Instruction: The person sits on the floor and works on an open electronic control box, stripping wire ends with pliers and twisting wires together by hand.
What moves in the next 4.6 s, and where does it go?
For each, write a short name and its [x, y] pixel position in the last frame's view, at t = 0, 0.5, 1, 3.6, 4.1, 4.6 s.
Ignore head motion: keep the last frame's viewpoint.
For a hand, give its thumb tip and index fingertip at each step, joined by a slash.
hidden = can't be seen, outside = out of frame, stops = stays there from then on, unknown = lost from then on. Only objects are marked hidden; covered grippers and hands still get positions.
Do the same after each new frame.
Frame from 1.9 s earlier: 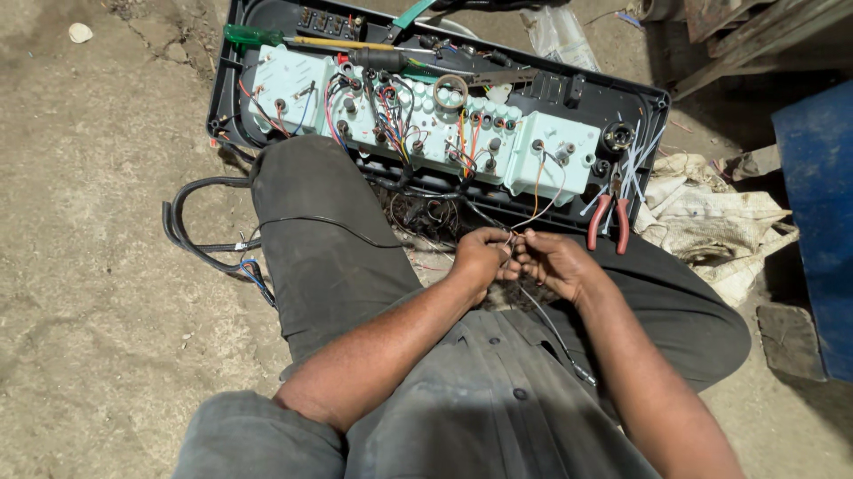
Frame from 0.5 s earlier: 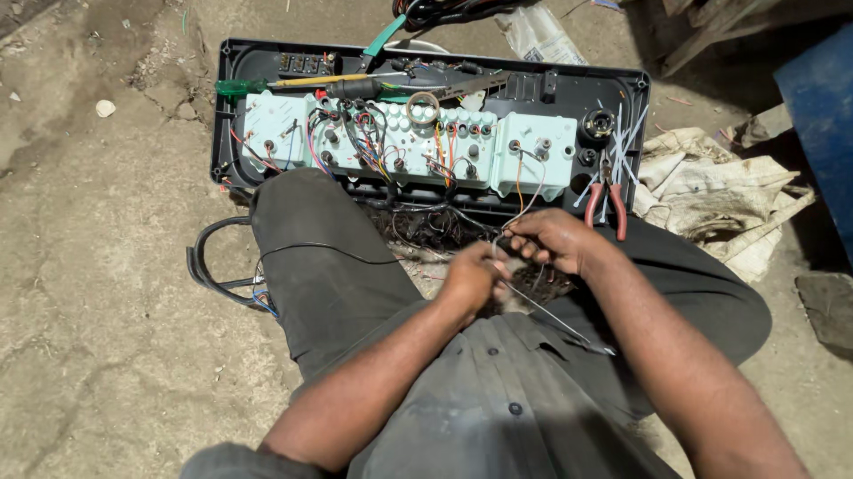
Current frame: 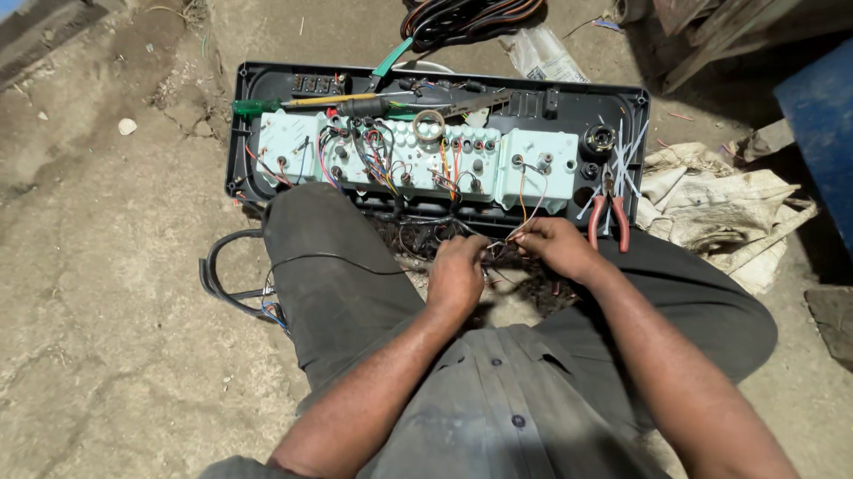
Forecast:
roll of black electrical tape: [428, 126] [434, 121] [468, 115] hidden [499, 260] [497, 259]
left hand: [475, 259]/[486, 249] [453, 154]/[456, 133] [489, 131]/[466, 96] [577, 410]/[606, 325] [516, 267]/[513, 266] [513, 262]/[503, 259]
right hand: [519, 237]/[514, 239] [516, 253]/[519, 247] [510, 254]/[516, 251] [499, 249]/[501, 250] [522, 235]/[521, 236] [513, 248]/[510, 251]

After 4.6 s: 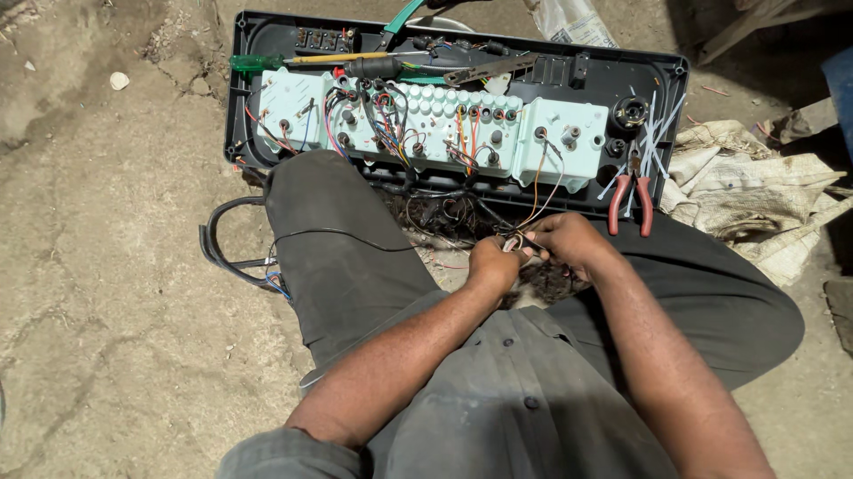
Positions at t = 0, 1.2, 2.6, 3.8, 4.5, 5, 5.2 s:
roll of black electrical tape: [512, 245] [520, 238] [521, 236] [546, 231] [539, 249] [565, 241] [560, 244]
black-taped wire harness: [520, 233] [526, 230] [524, 227] [541, 227] [537, 240] [536, 234] [545, 225]
left hand: [530, 252]/[519, 248] [518, 247]/[510, 247] [521, 246]/[513, 234] [551, 235]/[534, 229] [539, 248]/[538, 260] [565, 251]/[557, 247] [554, 233]/[546, 222]
right hand: [531, 237]/[527, 238] [535, 237]/[531, 238] [535, 236]/[530, 242] [545, 255]/[548, 248] [555, 243]/[548, 249] [554, 250]/[549, 248] [554, 252]/[555, 248]

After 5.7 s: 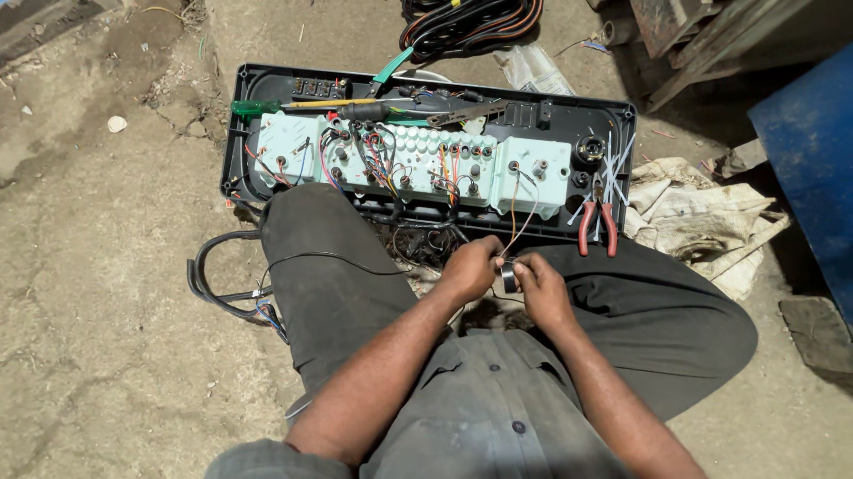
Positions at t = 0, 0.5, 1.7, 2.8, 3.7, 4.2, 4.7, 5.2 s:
roll of black electrical tape: [509, 277] [532, 263] [527, 252] [520, 259] [498, 282] [490, 278] hidden hidden
left hand: [501, 259]/[498, 255] [503, 259]/[503, 257] [507, 261]/[509, 248] [504, 260]/[501, 251] [496, 287]/[503, 271] [512, 288]/[502, 290] [513, 281]/[512, 276] [509, 229]/[508, 196]
right hand: [518, 266]/[517, 265] [526, 263]/[520, 259] [529, 262]/[533, 243] [526, 259]/[532, 241] [502, 269]/[505, 260] [503, 262]/[505, 264] [503, 266]/[502, 268] [517, 255]/[509, 262]

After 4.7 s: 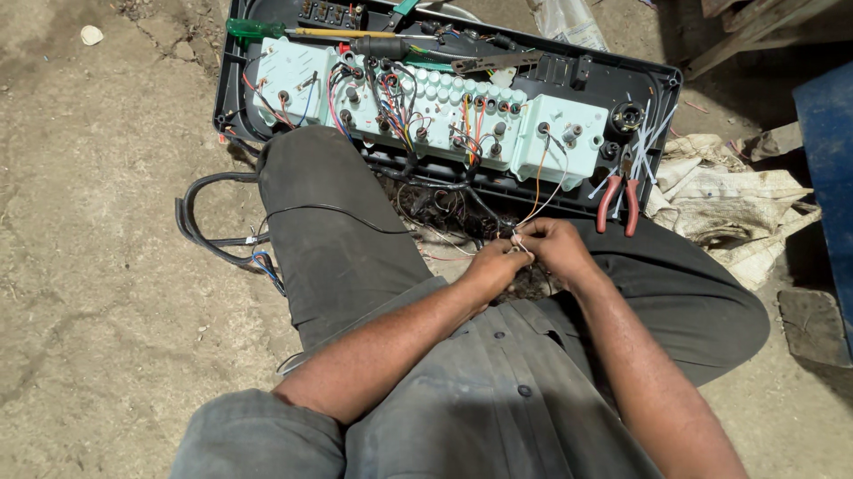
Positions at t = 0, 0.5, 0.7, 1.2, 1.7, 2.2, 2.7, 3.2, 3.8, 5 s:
black-taped wire harness: [513, 232] [525, 228] [521, 222] [520, 225] [531, 221] [529, 225] [534, 224] [533, 224] [512, 225] [513, 230]
left hand: [529, 256]/[527, 250] [540, 201]/[543, 165] [515, 114]/[537, 84] [517, 166]/[521, 162] [531, 223]/[531, 220] [540, 227]/[526, 228] [541, 230]/[527, 228] [543, 225]/[534, 220] [494, 203]/[498, 189] [494, 231]/[499, 217]
right hand: [517, 239]/[516, 240] [537, 229]/[526, 235] [546, 238]/[544, 240] [566, 236]/[565, 227] [604, 188]/[590, 184] [615, 171]/[600, 155] [631, 180]/[608, 176] [622, 168]/[602, 160] [612, 192]/[609, 185] [524, 240]/[522, 251]

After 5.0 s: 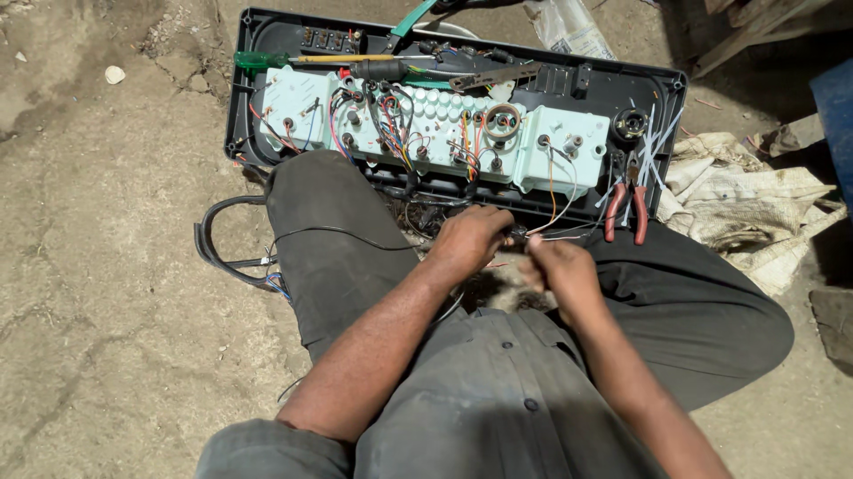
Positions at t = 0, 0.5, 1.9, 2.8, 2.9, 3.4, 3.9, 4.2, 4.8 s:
black-taped wire harness: [522, 234] [508, 215] [514, 229] [506, 237] [506, 240] [505, 235] [509, 236] [517, 241] [513, 243]
flat metal wire stripper: [496, 76] [496, 76] [515, 69] [483, 228] [483, 227] [480, 224] [493, 217] [503, 219] [505, 224]
left hand: [503, 236]/[507, 222] [501, 208]/[499, 208] [495, 64]/[500, 63] [477, 247]/[478, 235] [476, 244]/[473, 231] [476, 248]/[476, 214] [495, 240]/[490, 219] [505, 238]/[503, 220] [506, 241]/[503, 231]
right hand: [535, 243]/[534, 254] [510, 228]/[512, 216] [514, 233]/[499, 246] [508, 245]/[498, 242] [512, 249]/[502, 247] [510, 244]/[510, 227] [533, 249]/[536, 241] [535, 249]/[534, 247] [520, 253]/[515, 261]

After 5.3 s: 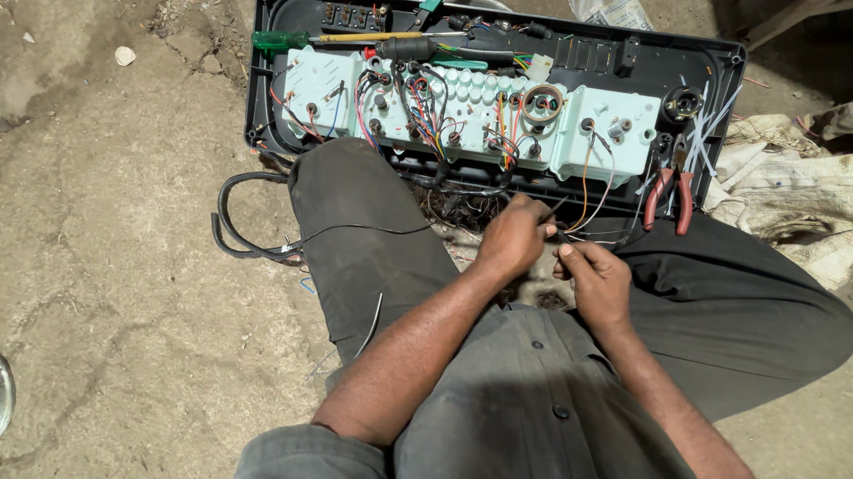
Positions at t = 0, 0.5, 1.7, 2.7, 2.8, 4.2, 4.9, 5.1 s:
flat metal wire stripper: [549, 213] [554, 148] [461, 25] [461, 25] [461, 25] hidden [523, 222] [535, 234]
left hand: [553, 229]/[546, 216] [549, 163]/[543, 149] [555, 235]/[559, 229] [514, 254]/[501, 245] [515, 256]/[504, 248] unknown
right hand: [565, 249]/[559, 257] [567, 248]/[556, 255] [577, 221]/[565, 227] [563, 242]/[558, 224] [559, 244]/[553, 227] [547, 240]/[544, 229] [552, 242]/[542, 233] [567, 227]/[545, 231]

